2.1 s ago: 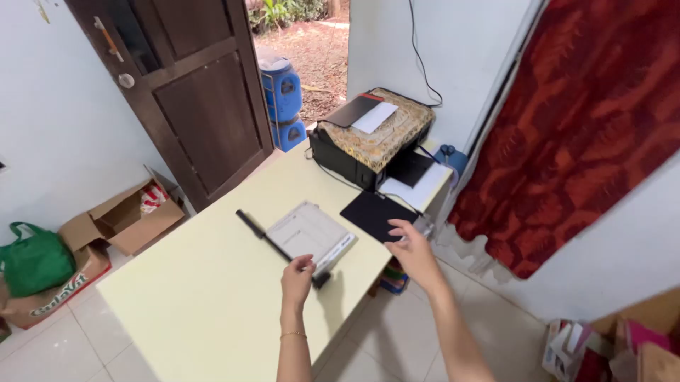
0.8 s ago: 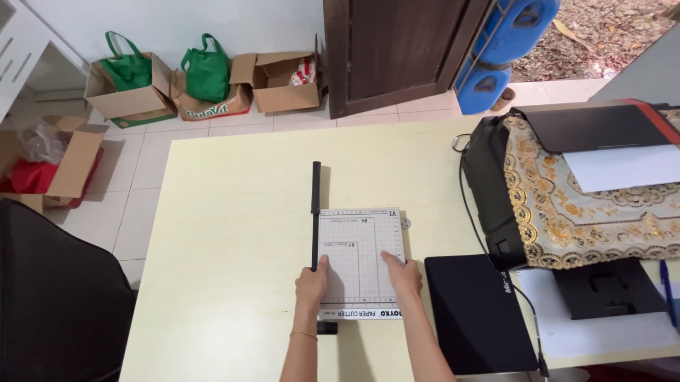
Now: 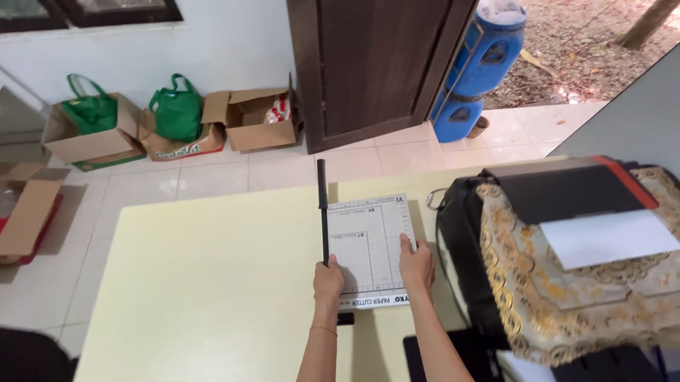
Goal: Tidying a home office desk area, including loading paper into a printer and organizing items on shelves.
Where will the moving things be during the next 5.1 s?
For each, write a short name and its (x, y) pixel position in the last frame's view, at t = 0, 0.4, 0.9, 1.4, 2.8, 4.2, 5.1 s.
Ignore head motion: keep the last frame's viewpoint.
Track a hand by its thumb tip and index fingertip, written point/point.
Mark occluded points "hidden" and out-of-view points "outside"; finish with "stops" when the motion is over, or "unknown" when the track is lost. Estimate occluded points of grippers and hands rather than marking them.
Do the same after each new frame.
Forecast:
grey paper cutter with black handle: (367, 253) (372, 237) (378, 236) (382, 247) (375, 275) (454, 347) (454, 347)
black mouse pad: (452, 359) (452, 359) (452, 359) (452, 359) (452, 359) outside outside
left hand: (331, 257)/(330, 267) (334, 248)/(330, 258) (342, 250)/(325, 257) (350, 270)/(329, 267) (341, 287)/(333, 299) (410, 374)/(394, 360) (409, 363)/(400, 349)
right hand: (402, 238)/(412, 244) (403, 234)/(409, 239) (406, 241)/(417, 237) (362, 306)/(370, 290) (417, 313)/(422, 304) outside (485, 375)/(536, 369)

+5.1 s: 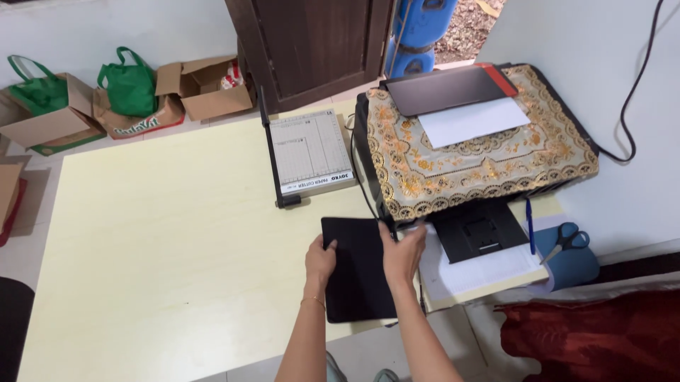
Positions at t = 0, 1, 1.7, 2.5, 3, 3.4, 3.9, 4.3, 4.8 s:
black mouse pad: (359, 270) (342, 268) (340, 258) stops
black printer USB cable: (370, 207) (370, 207) (387, 237) (353, 210) (338, 178) (353, 172) (353, 171) (344, 153) (349, 154)
left hand: (334, 240)/(329, 234) (311, 244)/(306, 239) (324, 226)/(325, 225) (353, 251)/(359, 245) (348, 235)/(353, 238) (347, 221)/(355, 219) (339, 167)/(324, 193) (346, 126)/(354, 117) (337, 143)/(350, 165)
right hand: (379, 225)/(419, 220) (386, 197)/(431, 194) (392, 265)/(412, 263) (352, 223)/(348, 226) (343, 197)/(336, 187) (345, 181)/(340, 175) (358, 182)/(371, 133) (350, 166)/(346, 169) (351, 150)/(351, 157)

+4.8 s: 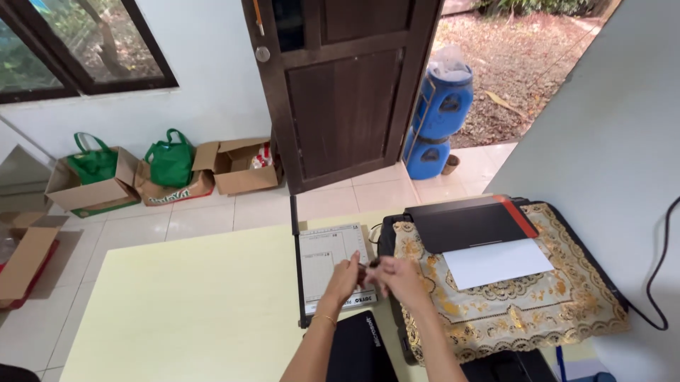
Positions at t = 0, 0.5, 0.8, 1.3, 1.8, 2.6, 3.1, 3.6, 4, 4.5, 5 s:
black printer USB cable: (369, 267) (368, 232) (363, 240) (351, 235) (374, 236) (376, 243) (370, 291) stops
stack of white paper: (497, 262) (497, 262) (497, 262) (497, 262) (497, 262) (497, 262) (497, 262) (497, 262) (497, 262) (475, 277) (478, 271)
black printer tray cover with red stripe: (472, 224) (472, 224) (472, 224) (472, 224) (472, 224) (472, 224) (472, 224) (476, 253) (517, 219) (540, 200) outside
left hand: (358, 254)/(368, 274) (379, 243)/(383, 243) (374, 245)/(378, 257) (357, 213)/(346, 228) (370, 234)/(373, 230) (381, 276)/(375, 254) (365, 289)/(362, 268) (419, 265)/(424, 264) (437, 226)/(436, 209) (426, 180)/(417, 188) (419, 222)/(421, 224)
right hand: (370, 270)/(369, 275) (363, 220)/(369, 228) (363, 223)/(371, 218) (360, 226)/(356, 222) (377, 243)/(379, 246) (373, 294)/(379, 283) (442, 307)/(436, 300) (537, 279)/(523, 276) (534, 230)/(535, 214) (515, 248)/(531, 240) (527, 253)/(547, 251)

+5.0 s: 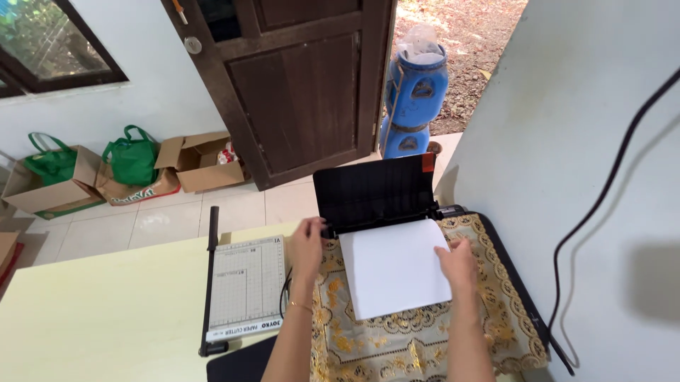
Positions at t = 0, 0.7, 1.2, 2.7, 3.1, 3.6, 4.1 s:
stack of white paper: (396, 267) (394, 203) (322, 202) (400, 237) (393, 235) (372, 250) (370, 275)
left hand: (317, 222)/(325, 223) (353, 211)/(360, 206) (302, 192)/(312, 185) (357, 242)/(354, 241) (359, 262)/(357, 255) (346, 260)/(334, 255) (378, 255)/(387, 267)
right hand: (437, 249)/(460, 245) (469, 184)/(453, 179) (402, 210)/(399, 193) (419, 269)/(424, 254) (420, 261)/(421, 248) (416, 252)/(431, 226) (427, 255)/(400, 262)

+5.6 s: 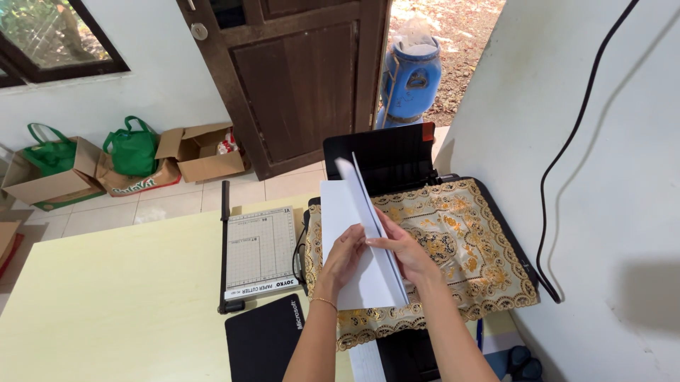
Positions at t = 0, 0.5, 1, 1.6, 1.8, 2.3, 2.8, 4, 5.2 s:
stack of white paper: (359, 242) (368, 237) (358, 240) (366, 236) (356, 238) (372, 174) (380, 178) (385, 122) (369, 159)
left hand: (364, 226)/(371, 231) (358, 229)/(366, 232) (369, 233)/(372, 237) (345, 230)/(344, 234) (363, 230)/(368, 229) (344, 196)/(338, 193) (347, 198)/(348, 193) (348, 144)/(350, 142) (339, 186)/(334, 189)
right hand: (370, 242)/(374, 209) (398, 218)/(374, 224) (372, 237)/(373, 210) (399, 223)/(381, 226) (362, 250)/(371, 204) (405, 201)/(403, 201) (402, 190)/(413, 203) (409, 145)/(406, 143) (405, 175)/(409, 170)

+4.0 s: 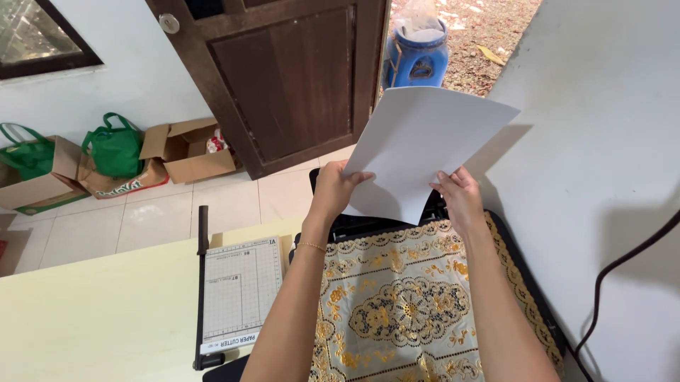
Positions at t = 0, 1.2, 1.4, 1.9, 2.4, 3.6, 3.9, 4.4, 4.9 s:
stack of white paper: (416, 149) (391, 186) stops
gold lace cloth: (408, 311) (408, 311) (408, 311) (424, 315) (398, 330) outside outside outside outside
left hand: (370, 174)/(372, 171) (355, 214)/(349, 215) (336, 229)/(331, 218) (326, 307)/(304, 296) (295, 294)/(290, 290) (220, 358)/(230, 350) (199, 367)/(220, 350) outside (326, 333)/(328, 311)
right hand: (440, 173)/(437, 169) (433, 207)/(438, 199) (465, 240)/(475, 222) (474, 296)/(493, 296) (463, 310)/(488, 298) outside/(230, 343) (231, 369)/(258, 328) (260, 377)/(263, 347) (370, 308)/(381, 281)

